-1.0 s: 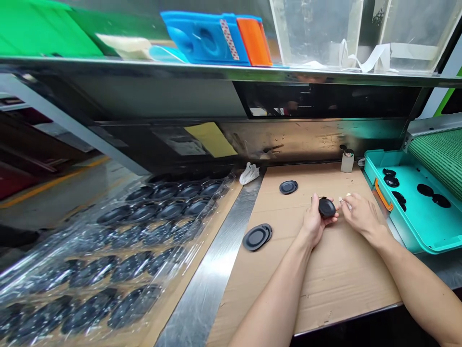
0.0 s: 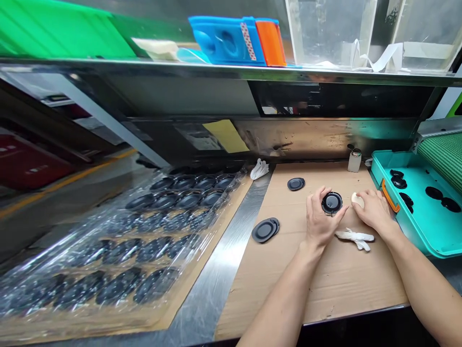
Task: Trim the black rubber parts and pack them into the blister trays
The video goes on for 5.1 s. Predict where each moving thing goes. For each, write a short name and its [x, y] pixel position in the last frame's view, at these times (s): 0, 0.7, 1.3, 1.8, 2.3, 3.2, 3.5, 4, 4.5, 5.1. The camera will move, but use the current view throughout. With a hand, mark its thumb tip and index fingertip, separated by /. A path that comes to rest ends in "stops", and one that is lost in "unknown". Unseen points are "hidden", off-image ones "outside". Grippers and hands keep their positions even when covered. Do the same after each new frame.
black round rubber part: [331, 202] [277, 228] [271, 233] [268, 232] stops
black round rubber part: hidden hidden hidden [409, 210] [365, 190] [321, 194] [329, 208] [328, 202] [327, 202] [324, 206]
small white cloth: [357, 238] [357, 238] [357, 238] [357, 238] [357, 238] [345, 234] [347, 196] [358, 153] [359, 150] [336, 185]
left hand: [345, 207]/[325, 187] [274, 211]/[277, 224] [289, 204]/[277, 202] [435, 209]/[420, 204] [362, 178]/[369, 179] [314, 191]/[322, 182] [335, 206]/[330, 200] [328, 196]/[331, 196] [319, 193]/[331, 188] [312, 190]/[333, 200]

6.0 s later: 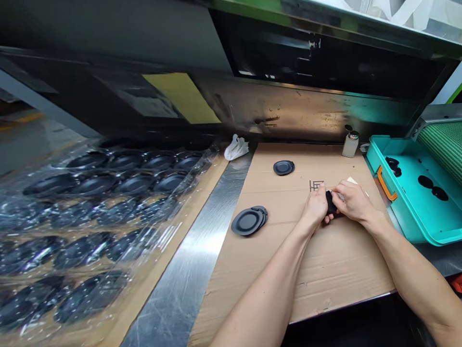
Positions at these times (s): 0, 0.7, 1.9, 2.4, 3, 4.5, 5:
black round rubber part: [247, 222] [247, 222] [247, 222] [247, 222] [247, 222] [282, 226] [327, 326]
stack of black rubber parts: [254, 219] [254, 219] [254, 219] [254, 219] [254, 219] [285, 232] [329, 331]
black round rubber part: [331, 202] [316, 194] [316, 190] [317, 192] [336, 194] [287, 227] [329, 328]
small white cloth: [333, 195] [339, 187] [359, 212] stops
cream half-round sponge: [352, 182] hidden [325, 188] [328, 189] [348, 182] [354, 185] [354, 185]
orange air blow gun: [456, 283] hidden hidden hidden hidden [458, 285] outside
left hand: [325, 181]/[335, 202] [312, 185]/[329, 190] [313, 183]/[323, 181] [312, 183]/[322, 183] [349, 205]/[322, 169] [306, 246]/[294, 222] [324, 308]/[338, 315]
right hand: [331, 192]/[331, 198] [342, 188]/[340, 193] [321, 197]/[319, 186] [329, 204]/[318, 195] [347, 188]/[346, 185] [437, 276]/[436, 269] outside

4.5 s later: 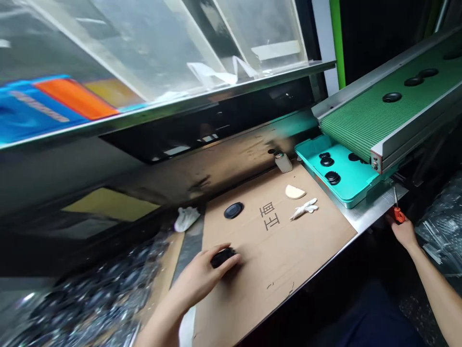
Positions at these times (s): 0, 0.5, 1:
black round rubber part: [224, 255] [324, 305] [316, 301]
stack of black rubber parts: [224, 259] [325, 307] [318, 302]
black round rubber part: [224, 254] [324, 305] [317, 300]
orange air blow gun: [398, 215] [391, 315] [352, 327]
left hand: [244, 259]/[237, 247] [315, 293]/[330, 291] [308, 289]/[317, 286]
right hand: [388, 217]/[391, 212] [385, 318]/[375, 291] [355, 332]/[358, 329]

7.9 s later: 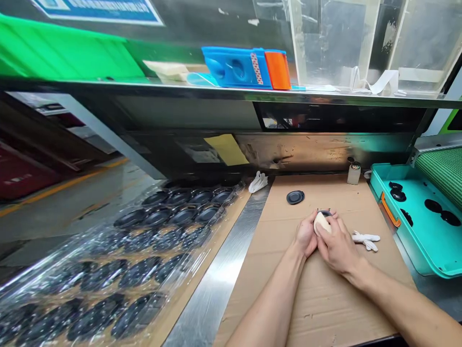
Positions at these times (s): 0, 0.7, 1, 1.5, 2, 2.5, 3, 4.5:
black round rubber part: [325, 215] [320, 224] [324, 221] [316, 214] [318, 212] [328, 221] [324, 227] [333, 238]
small white cloth: [366, 240] [366, 240] [366, 240] [366, 240] [351, 232] [344, 214] [333, 220] [335, 226]
cream half-round sponge: [321, 224] [323, 216] [329, 214] [346, 211] [350, 214] stops
left hand: [318, 208]/[327, 208] [321, 209]/[329, 209] [321, 209]/[330, 210] [308, 208]/[318, 202] [310, 205]/[322, 200] [323, 211]/[336, 210] [321, 213]/[331, 220] [332, 212]/[339, 230]
right hand: [325, 227]/[319, 216] [327, 217]/[326, 212] [331, 219]/[331, 215] [344, 212]/[349, 201] [346, 227]/[352, 230] [341, 214]/[336, 215] [334, 218]/[335, 223] [336, 227]/[338, 233]

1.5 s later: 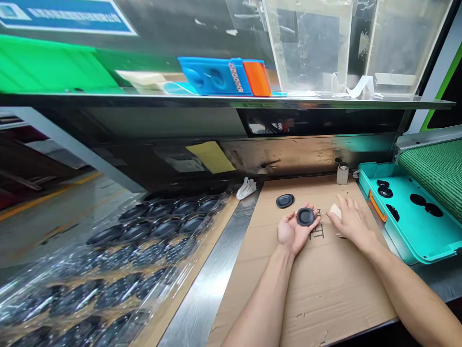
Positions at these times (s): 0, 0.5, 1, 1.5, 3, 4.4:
black round rubber part: [305, 217] [307, 215] [317, 223] [313, 230] [323, 239] [311, 220]
small white cloth: [341, 235] [339, 232] [331, 215] [322, 221] [323, 227] [346, 202]
left hand: [297, 212]/[307, 205] [299, 208]/[311, 203] [311, 214]/[324, 212] [310, 216]/[320, 222] [320, 214]/[328, 231] [327, 220]/[311, 203]
right hand: [333, 213]/[338, 202] [334, 228]/[341, 230] [328, 215]/[324, 216] [322, 219]/[324, 225] [325, 229]/[328, 234] [347, 201]/[345, 202]

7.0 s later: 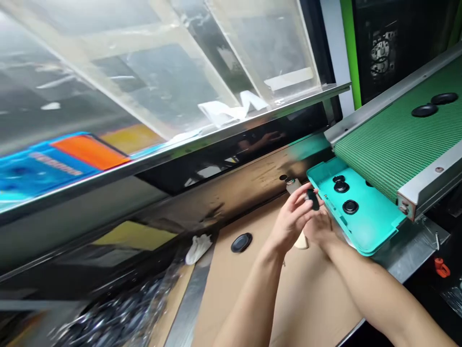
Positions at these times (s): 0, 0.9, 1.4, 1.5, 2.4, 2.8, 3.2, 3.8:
black round rubber part: [313, 199] [276, 235] [259, 252] [266, 243] [260, 250] [264, 251] [266, 250] [268, 257]
cream half-round sponge: [301, 241] [256, 247] [258, 245] [257, 257] [264, 253] [267, 242] [273, 245] [265, 242]
left hand: [311, 203]/[310, 185] [251, 246]/[264, 235] [252, 248]/[267, 234] [254, 247]/[268, 235] [255, 246]/[265, 235] [260, 244]/[267, 235] [259, 244]/[268, 231] [262, 243]/[272, 235]
right hand: [303, 217]/[304, 214] [259, 262]/[255, 250] [260, 265]/[256, 253] [260, 268]/[256, 257] [267, 262]/[259, 250] [267, 258]/[264, 249] [273, 255]/[271, 236] [265, 252]/[266, 244]

